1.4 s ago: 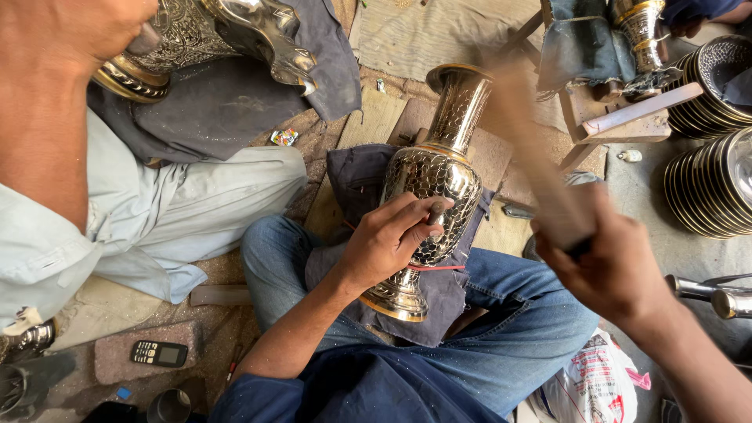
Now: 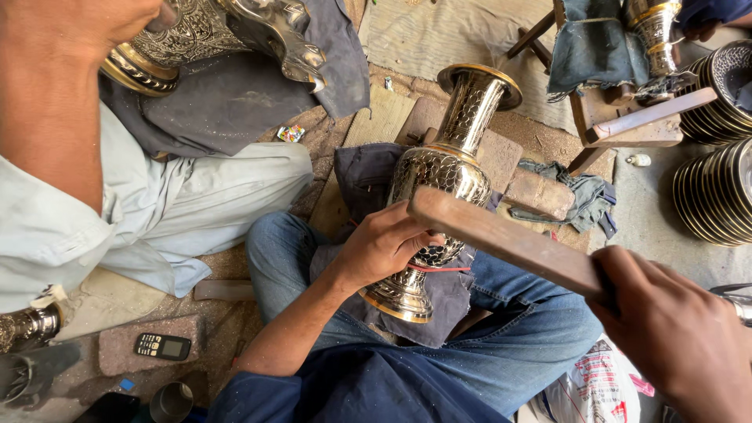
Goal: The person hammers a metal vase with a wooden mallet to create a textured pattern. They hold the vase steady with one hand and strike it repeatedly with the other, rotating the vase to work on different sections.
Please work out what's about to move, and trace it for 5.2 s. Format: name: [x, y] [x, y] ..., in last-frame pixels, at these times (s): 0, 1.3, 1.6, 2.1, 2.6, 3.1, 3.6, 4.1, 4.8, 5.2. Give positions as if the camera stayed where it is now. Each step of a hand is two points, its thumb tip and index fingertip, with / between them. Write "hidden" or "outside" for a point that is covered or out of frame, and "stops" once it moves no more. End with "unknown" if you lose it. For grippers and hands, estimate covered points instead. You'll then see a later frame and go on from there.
wooden mallet stick: [523, 247] [596, 304] [611, 289] [653, 129] [506, 138] [502, 175] [499, 174] [520, 169] [503, 184] [535, 147]
small metal chisel: hidden [416, 171] [426, 195] [439, 195] [436, 196] [440, 198] [444, 198] [445, 201] [440, 205] [441, 197]
left hand: [441, 243]/[448, 219] [426, 194]/[430, 157] [434, 213]/[435, 185] [440, 222]/[442, 191] [436, 221]/[442, 191] [435, 225]/[444, 189] [437, 226]/[447, 194] [439, 227]/[453, 195] [436, 229]/[448, 193] [434, 228]/[446, 192]
right hand: [589, 294]/[608, 276] [500, 293]/[516, 280] [500, 294]/[511, 269] [567, 227]/[595, 176] [542, 216]/[564, 183] [563, 241]/[579, 211] [568, 226]/[585, 202] [578, 226]/[596, 193] [568, 239]/[575, 215] [556, 236]/[590, 204]

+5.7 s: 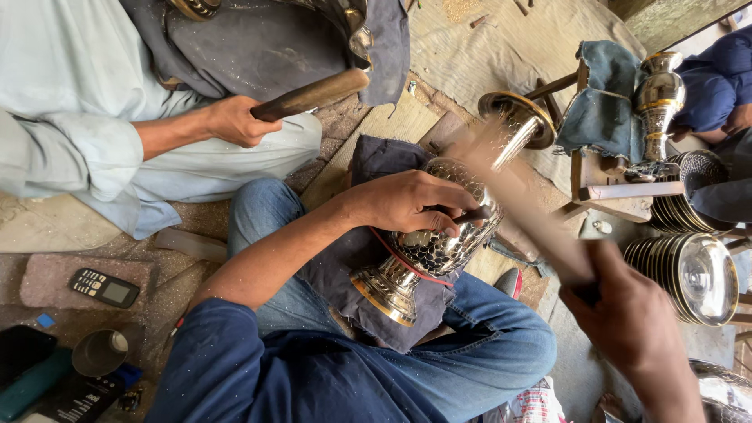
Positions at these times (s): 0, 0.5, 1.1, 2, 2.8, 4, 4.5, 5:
wooden mallet stick: [529, 217] [520, 225] [579, 190] [519, 197] [526, 215] [500, 218] [483, 211] [507, 237]
small metal chisel: [472, 215] [472, 222] [459, 202] [461, 200] [434, 214] [425, 218] [426, 218] [433, 221]
left hand: [455, 239]/[480, 209] [459, 240]/[484, 213] [456, 229]/[468, 208] [456, 226]/[472, 204] [443, 234]/[441, 221] [435, 233]/[438, 216] [434, 231]/[437, 220] [436, 238]/[445, 219]
right hand: [565, 291]/[588, 264] [550, 291]/[571, 263] [585, 264]/[617, 240] [577, 253]/[592, 236] [579, 276]/[592, 250] [546, 258]/[553, 231] [563, 271]/[571, 253] [574, 299]/[587, 278]

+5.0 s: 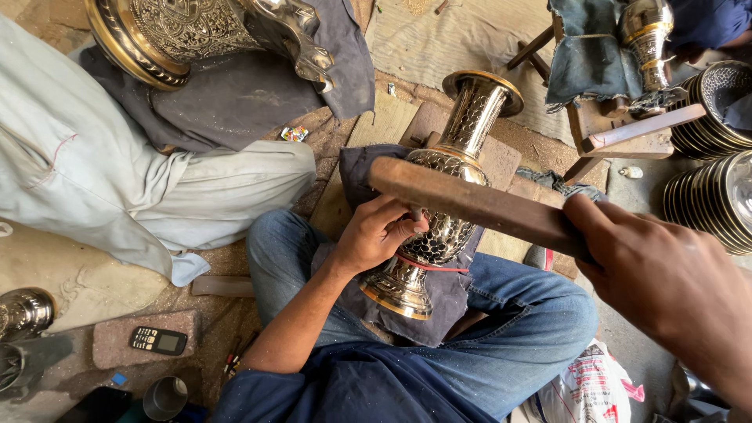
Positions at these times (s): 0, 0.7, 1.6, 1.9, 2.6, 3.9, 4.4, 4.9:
wooden mallet stick: [493, 209] [517, 178] [448, 147] [449, 184] [469, 218] [421, 198] [464, 208] [473, 210]
small metal chisel: [415, 214] [395, 213] [404, 215] [402, 218] [396, 228] [400, 226] stops
left hand: [423, 229]/[426, 209] [410, 226]/[400, 203] [415, 230]/[416, 216] stops
right hand: [576, 254]/[587, 229] [582, 202]/[587, 174] [513, 228]/[530, 185] [539, 244]/[555, 220] [552, 247]/[560, 236] [510, 214]/[509, 202] [516, 220]/[519, 195] [537, 218]/[502, 177]

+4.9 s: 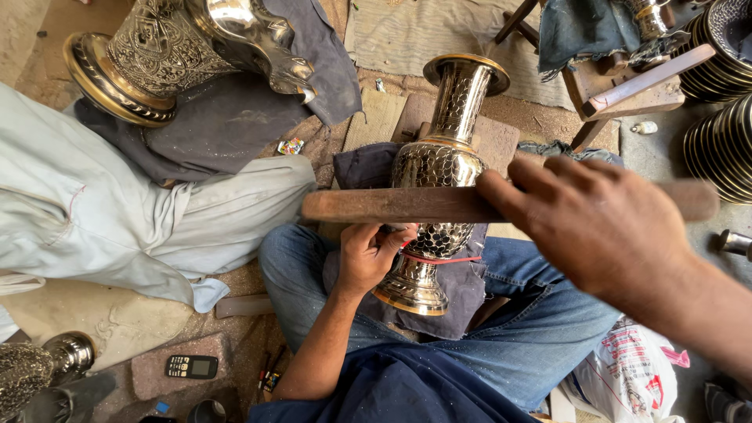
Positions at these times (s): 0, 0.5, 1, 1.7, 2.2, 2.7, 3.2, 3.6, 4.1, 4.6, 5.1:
wooden mallet stick: [458, 204] [458, 209] [410, 186] [417, 208] [412, 198] [431, 212] [456, 233] [480, 247] [493, 228] [350, 191] [395, 221]
small metal chisel: [396, 228] [397, 232] [390, 223] [391, 225] [391, 226] hidden hidden hidden [379, 231] [386, 235] hidden
left hand: [413, 232]/[409, 220] [412, 239]/[408, 223] [408, 235]/[404, 219] [407, 236]/[403, 223] [410, 236]/[407, 223] [409, 237]/[406, 224] [405, 236]/[402, 222] [404, 234]/[408, 225] [408, 240]/[397, 234] [409, 241]/[401, 230] [410, 244]/[403, 230]
right hand: [525, 204]/[483, 166] [536, 208]/[494, 176] [521, 212]/[517, 170] [529, 247]/[522, 199] [534, 238]/[529, 204] [526, 232]/[518, 200] [569, 269]/[555, 238] [594, 275]/[571, 244] [591, 250]/[588, 231] [474, 230]/[481, 201] [487, 233]/[490, 203]

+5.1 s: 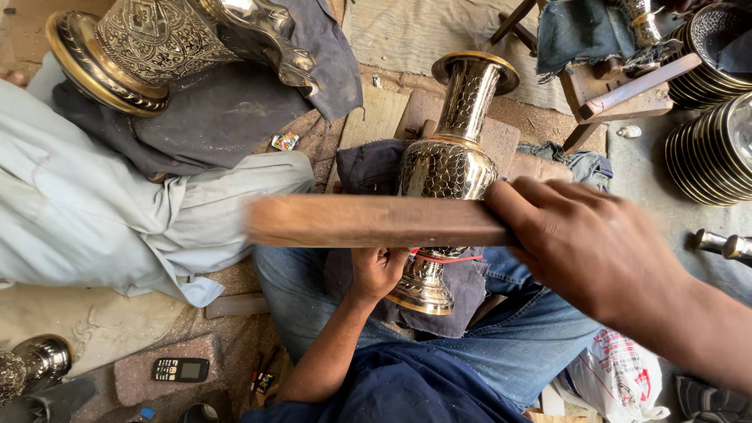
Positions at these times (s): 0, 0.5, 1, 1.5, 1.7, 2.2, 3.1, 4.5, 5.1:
wooden mallet stick: [405, 222] [480, 228] [436, 221] [449, 222] [458, 223] [487, 248] [487, 251] [507, 263] [519, 263]
left hand: [413, 246]/[406, 232] [417, 247]/[412, 230] [422, 245]/[420, 235] [422, 245]/[417, 228] [422, 244]/[419, 228] [422, 243]/[417, 229] [422, 246]/[425, 231] [417, 241]/[420, 232] [425, 262]/[427, 253]
right hand: [500, 235]/[502, 206] [563, 225]/[539, 188] [530, 230]/[535, 210] [534, 248]/[544, 217] [544, 259]/[553, 220] [576, 274]/[585, 255] [576, 287]/[563, 259] [551, 303]/[572, 252] [572, 302]/[586, 263]

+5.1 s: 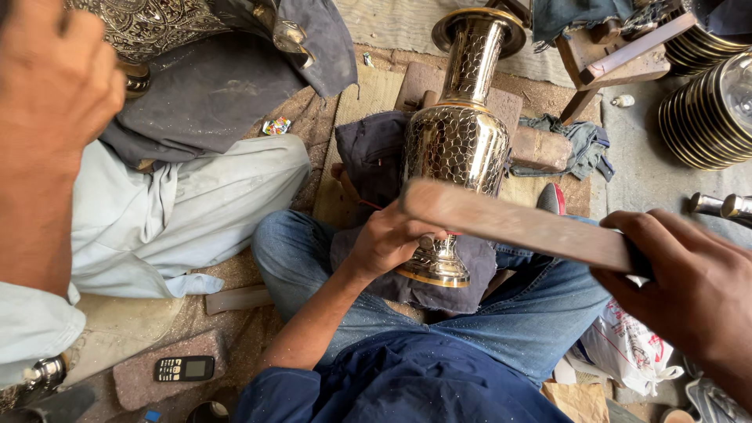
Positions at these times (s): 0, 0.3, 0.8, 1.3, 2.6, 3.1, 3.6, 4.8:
wooden mallet stick: [535, 231] [490, 253] [499, 265] [516, 282] [590, 233] [600, 189] [676, 96] [543, 133]
small metal chisel: [425, 243] hidden hidden hidden [447, 117] [478, 131] [501, 135] [498, 137]
honeycomb-patterned metal vase: [456, 159] [456, 159] [456, 159] [456, 159] [463, 155] [476, 157] stops
left hand: [435, 241]/[437, 230] [431, 234]/[434, 226] [443, 246]/[441, 233] [440, 243]/[449, 235] [466, 140]/[463, 114] [492, 152]/[492, 122] [506, 157]/[506, 122] [501, 157]/[506, 116]
right hand: [595, 265]/[608, 223] [579, 264]/[589, 246] [592, 269]/[591, 239] [614, 282]/[610, 259] [503, 249]/[509, 237] [542, 227]/[546, 202] [610, 181]/[629, 139] [584, 185]/[599, 139]

